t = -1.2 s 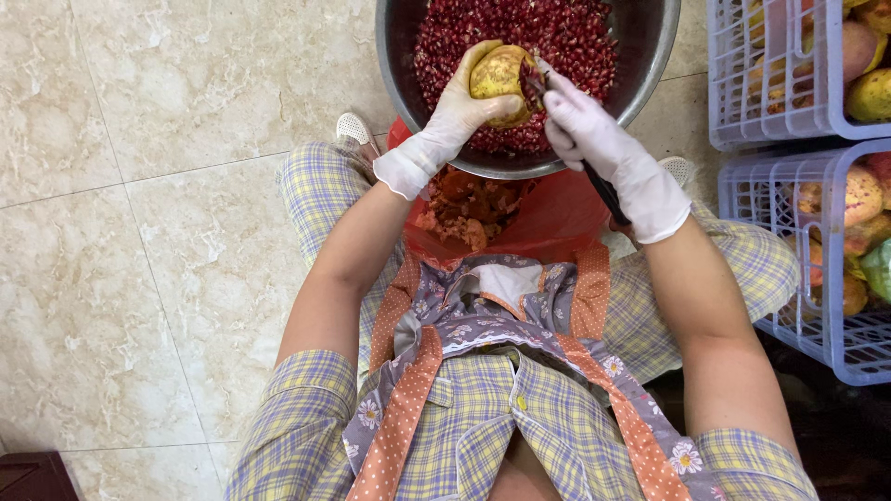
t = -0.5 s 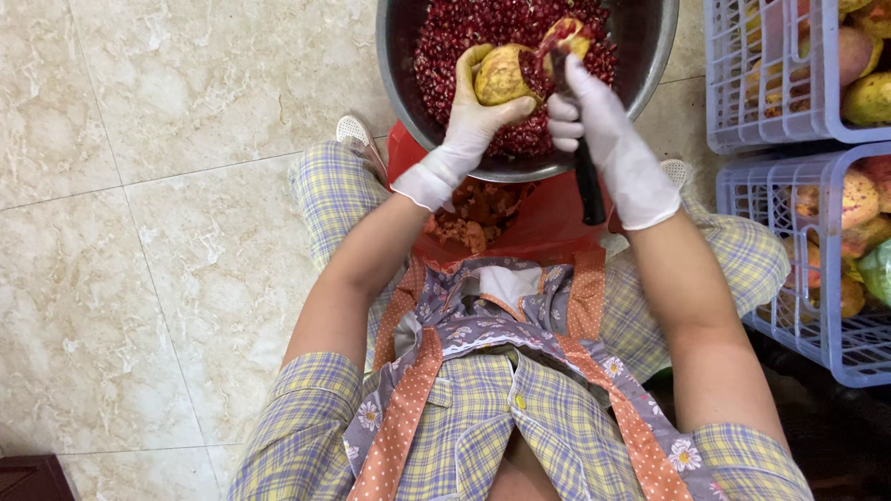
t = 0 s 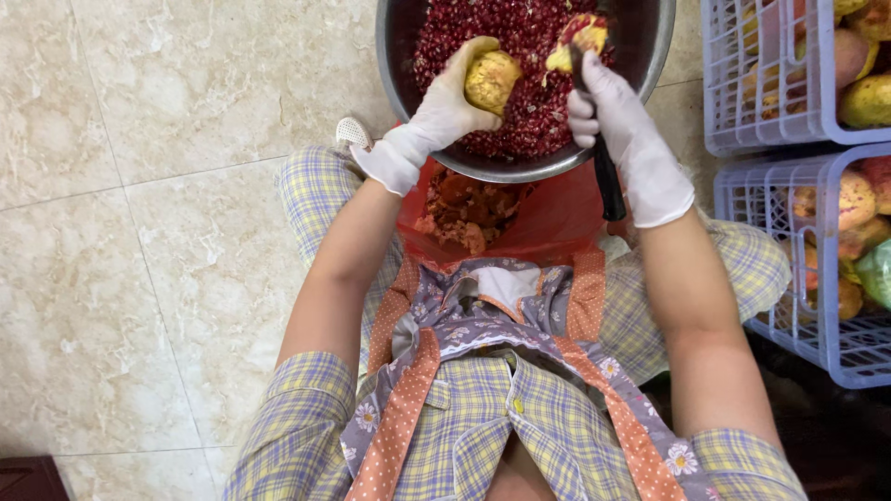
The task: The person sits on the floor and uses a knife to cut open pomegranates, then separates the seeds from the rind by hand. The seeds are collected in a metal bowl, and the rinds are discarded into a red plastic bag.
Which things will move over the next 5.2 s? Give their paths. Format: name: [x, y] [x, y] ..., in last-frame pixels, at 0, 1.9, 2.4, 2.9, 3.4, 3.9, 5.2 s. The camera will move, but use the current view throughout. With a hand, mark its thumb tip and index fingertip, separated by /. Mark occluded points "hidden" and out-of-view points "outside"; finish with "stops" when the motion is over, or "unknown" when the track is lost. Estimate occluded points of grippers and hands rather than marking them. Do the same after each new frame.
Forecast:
yellow pomegranate: [491, 82] hidden hidden hidden [510, 74] [506, 57] [513, 58]
black-handled knife: [597, 139] hidden [604, 196] [572, 208] [572, 180] [552, 178] [554, 175]
pomegranate rind cap: [578, 40] hidden [552, 137] [509, 195] hidden hidden hidden
left hand: [497, 121]/[496, 44] [505, 158]/[502, 149] unknown

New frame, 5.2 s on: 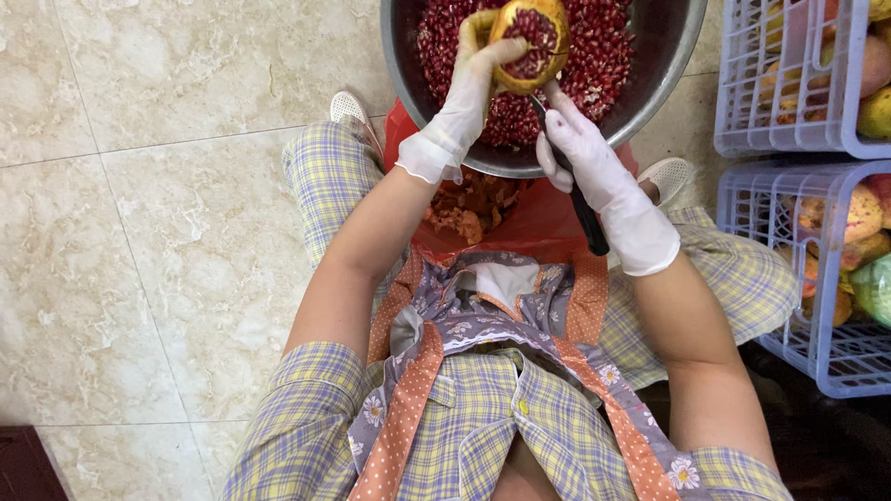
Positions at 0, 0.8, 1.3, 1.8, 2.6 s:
yellow pomegranate: [529, 43] [523, 52] [512, 51] [523, 36] [521, 59]
black-handled knife: [569, 175] [579, 149] [596, 133] [573, 164] [583, 153]
left hand: [514, 44]/[503, 14] [513, 33]/[520, 10] [488, 15]/[520, 31] [526, 41]/outside [499, 19]/[533, 33]
right hand: [551, 114]/[542, 78] [548, 111]/[565, 51] [564, 110]/[578, 52] [559, 98]/[542, 68] [559, 112]/[571, 55]

